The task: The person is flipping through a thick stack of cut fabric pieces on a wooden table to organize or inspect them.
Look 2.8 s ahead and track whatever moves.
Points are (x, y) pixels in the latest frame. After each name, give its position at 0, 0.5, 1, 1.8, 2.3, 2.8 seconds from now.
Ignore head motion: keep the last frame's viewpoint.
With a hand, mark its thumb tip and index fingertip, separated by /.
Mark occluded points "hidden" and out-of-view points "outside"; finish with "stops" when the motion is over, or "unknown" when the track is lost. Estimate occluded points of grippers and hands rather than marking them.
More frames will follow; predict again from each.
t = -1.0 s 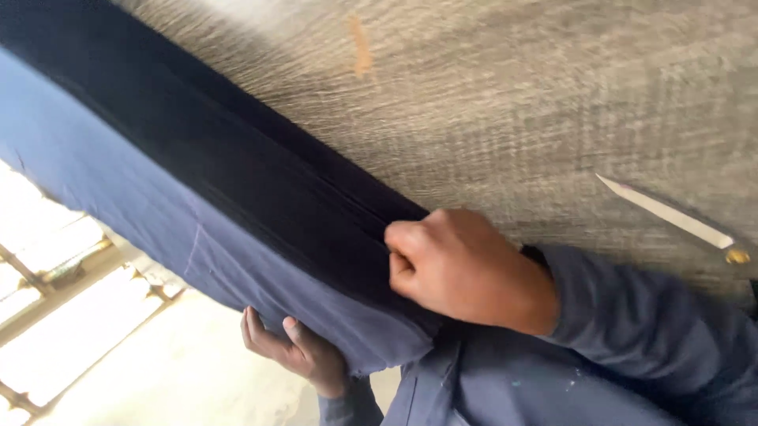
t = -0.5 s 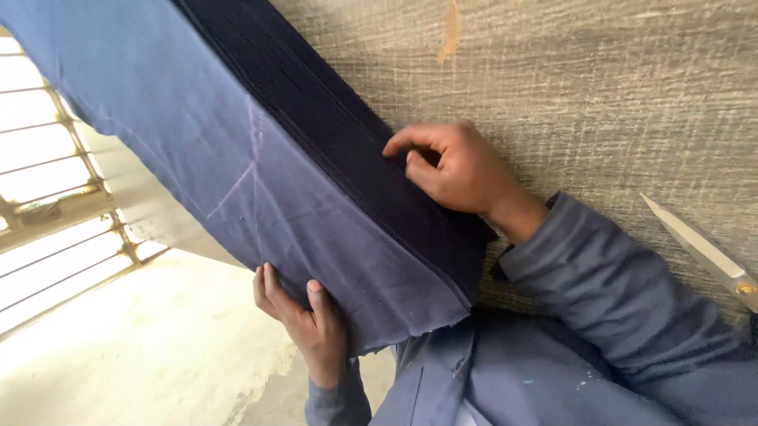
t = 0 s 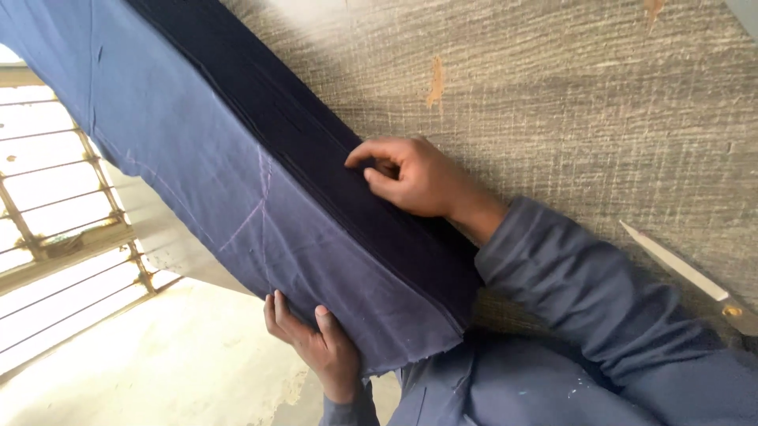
stack of navy blue fabric pieces: (255, 178) (252, 157) (244, 146) (223, 130) (230, 137) (219, 160)
right hand: (367, 177)/(348, 170) (336, 159)/(331, 151) (303, 129)/(304, 135) (253, 173)/(283, 164) (334, 40)/(347, 48) (403, 124)/(412, 129)

